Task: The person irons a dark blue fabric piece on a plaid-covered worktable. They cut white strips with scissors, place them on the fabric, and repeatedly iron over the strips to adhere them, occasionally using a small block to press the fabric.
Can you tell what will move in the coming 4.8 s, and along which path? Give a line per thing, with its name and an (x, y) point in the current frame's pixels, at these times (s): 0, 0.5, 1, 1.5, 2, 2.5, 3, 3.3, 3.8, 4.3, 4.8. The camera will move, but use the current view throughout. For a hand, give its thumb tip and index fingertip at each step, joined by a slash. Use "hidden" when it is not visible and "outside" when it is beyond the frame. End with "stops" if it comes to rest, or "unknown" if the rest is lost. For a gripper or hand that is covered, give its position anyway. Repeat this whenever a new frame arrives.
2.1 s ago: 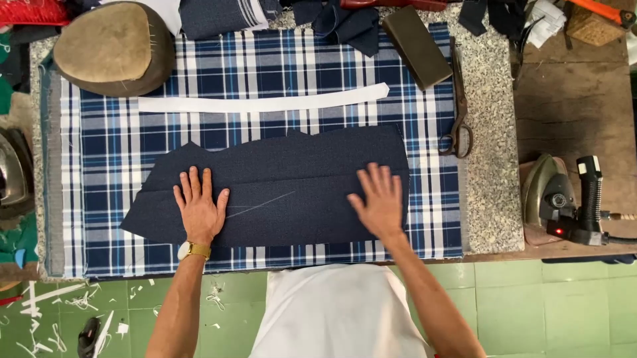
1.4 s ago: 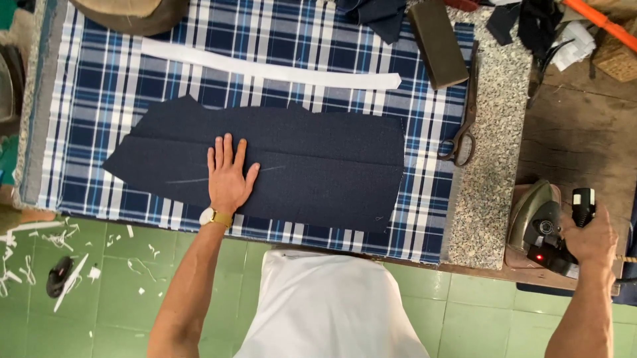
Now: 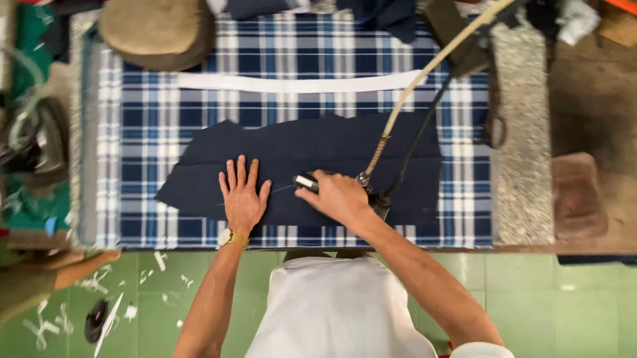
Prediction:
steam iron with black handle: (343, 196) (399, 162) (415, 169) (286, 189) (372, 174) (452, 169) (380, 170) (316, 191) (403, 191) (356, 181) (197, 171)
left hand: (269, 181)/(256, 160) (259, 181)/(244, 161) (259, 181)/(244, 161) (231, 182)/(217, 162) (232, 181)/(218, 162) (230, 179)/(218, 161) (232, 180)/(218, 161) (231, 180)/(217, 161) (230, 182)/(217, 162) (225, 181)/(212, 161) (136, 195)/(127, 182)
right hand: (298, 193)/(316, 182) (391, 136)/(406, 138) (405, 141)/(425, 149) (245, 176)/(265, 169) (355, 151)/(373, 159) (455, 133)/(466, 153) (355, 149)/(371, 154) (270, 185)/(285, 180) (397, 168)/(417, 176) (359, 160)/(382, 170) (169, 168)/(196, 162)

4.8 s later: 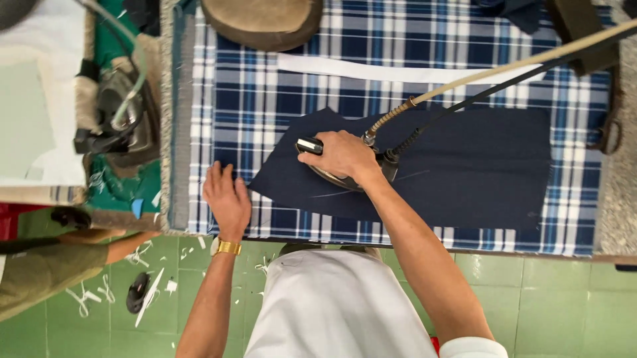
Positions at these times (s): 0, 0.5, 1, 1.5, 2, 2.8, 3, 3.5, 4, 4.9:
steam iron with black handle: (348, 165) (316, 169) (402, 182) (547, 194) (473, 187) (344, 204) (391, 205) (555, 205) (561, 216) (564, 147)
left hand: (239, 180)/(231, 165) (236, 190)/(235, 182) (274, 185)/(269, 172) (274, 185)/(269, 174) (266, 183)/(267, 173) (262, 188)/(261, 178) (297, 176)/(293, 162) (306, 174)/(299, 164) stops
right hand: (301, 158)/(317, 151) (265, 170)/(282, 162) (372, 157)/(387, 157) (561, 156)/(566, 176) (457, 164)/(471, 174) (301, 211)/(318, 209) (353, 202)/(365, 199) (551, 181)/(558, 197) (531, 210)/(532, 205) (573, 108)/(573, 130)

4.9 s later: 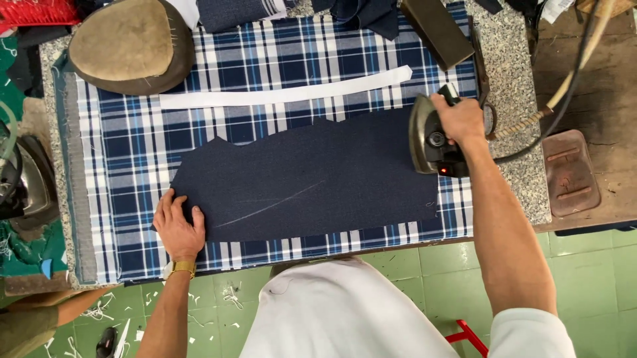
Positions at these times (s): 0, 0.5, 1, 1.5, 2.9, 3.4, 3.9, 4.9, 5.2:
steam iron with black handle: (438, 137) (387, 169) (272, 215) (307, 212) (422, 172) stops
white strip with rounded end: (287, 94) (287, 94) (287, 94) (287, 94) (280, 90) (220, 39) (260, 49) (254, 110) (245, 122)
white strip with pointed end: hidden hidden hidden hidden (287, 94) (285, 99) (289, 71) (333, 99) (311, 106)
left hand: (196, 205)/(185, 197) (192, 206)/(182, 197) (191, 207)/(181, 198) (200, 171)/(188, 155) (245, 123)/(243, 118) (182, 105)/(180, 106) (257, 126)/(263, 121) (331, 155)/(335, 150) (309, 141)/(320, 139)
right hand: (432, 102)/(440, 120) (360, 154)/(379, 162) (216, 221)/(241, 218) (257, 202)/(284, 200) (263, 129)/(260, 131) (271, 107)/(266, 116) (270, 128)/(258, 136) (478, 123)/(482, 107) (474, 116)/(480, 101)

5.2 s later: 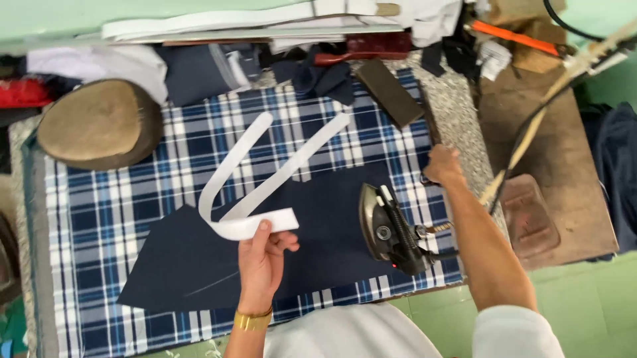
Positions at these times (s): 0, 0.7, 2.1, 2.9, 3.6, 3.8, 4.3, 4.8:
large dark tailor's scissors: (432, 129) (384, 184) (330, 154) (367, 182) (303, 247) stops
white strip with rounded end: (207, 201) (142, 217) (142, 133) (166, 138) (176, 132) (175, 136) (176, 132) (174, 129)
white strip with pointed end: (267, 187) (200, 198) (209, 156) (214, 132) (222, 136) (222, 140) (216, 129) (211, 123)
left hand: (266, 221)/(278, 216) (241, 199)/(246, 176) (231, 114)/(231, 105) (253, 192)/(253, 176) (257, 192)/(266, 178) stops
right hand: (431, 170)/(435, 155) (387, 209)/(369, 210) (317, 186)/(323, 177) (366, 215)/(358, 208) (315, 297)/(309, 258) (315, 297)/(312, 258) (314, 295)/(313, 256) (312, 291)/(314, 257)

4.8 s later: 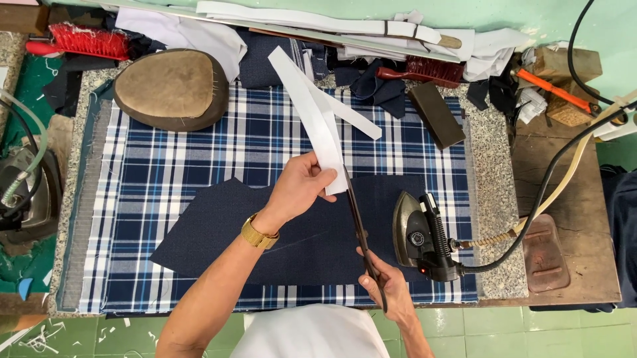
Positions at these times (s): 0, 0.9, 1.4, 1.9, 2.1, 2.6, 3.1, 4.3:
steam iron with black handle: (422, 238) (422, 238) (422, 238) (422, 238) (422, 238) (422, 238) (421, 237) (382, 260)
large dark tailor's scissors: (360, 233) (363, 237) (456, 165) (479, 158) (471, 162) (469, 160) (464, 170) (464, 170)
white strip with rounded end: (301, 97) (303, 97) (276, 93) (279, 182) (261, 174) (260, 165) (243, 123) (228, 191)
white strip with pointed end: (324, 100) (326, 103) (304, 114) (292, 188) (273, 184) (267, 179) stops
left hand: (337, 171)/(344, 165) (341, 174)/(347, 169) (269, 204)/(270, 187) (187, 243)/(188, 237) (158, 221)/(156, 217) (267, 173)/(260, 152) (240, 123)/(243, 125) (329, 207)/(336, 201)
right hand: (360, 277)/(359, 248) (361, 277)/(360, 251) (441, 189)/(446, 185) (468, 168)/(466, 180) (450, 179)/(458, 186) (455, 168)/(463, 168) (415, 211)/(429, 209) (349, 248)/(363, 242)

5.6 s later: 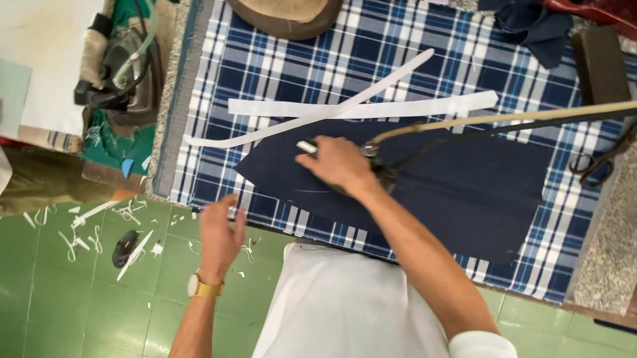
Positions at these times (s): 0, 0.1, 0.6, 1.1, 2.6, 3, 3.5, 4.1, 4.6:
steam iron with black handle: (344, 165) (329, 176) (387, 204) (375, 192) (398, 215) (432, 190) (535, 218) stops
white strip with rounded end: (318, 115) (318, 115) (318, 115) (318, 115) (325, 126) (319, 172) (379, 219) (394, 211) (394, 211)
left hand: (242, 209)/(240, 197) (228, 192)/(224, 181) (285, 225)/(287, 215) (313, 139)/(307, 116) (305, 143)/(308, 133) (312, 175)/(319, 167) (394, 224)/(400, 222) (515, 286)/(519, 259) (511, 284)/(512, 262)
right hand: (298, 163)/(312, 155) (283, 173)/(295, 165) (348, 191)/(364, 186) (349, 174)/(362, 174) (388, 200)/(401, 194) (429, 164)/(440, 161) (567, 197)/(577, 204) (566, 198)/(575, 204) (561, 203)/(573, 203)

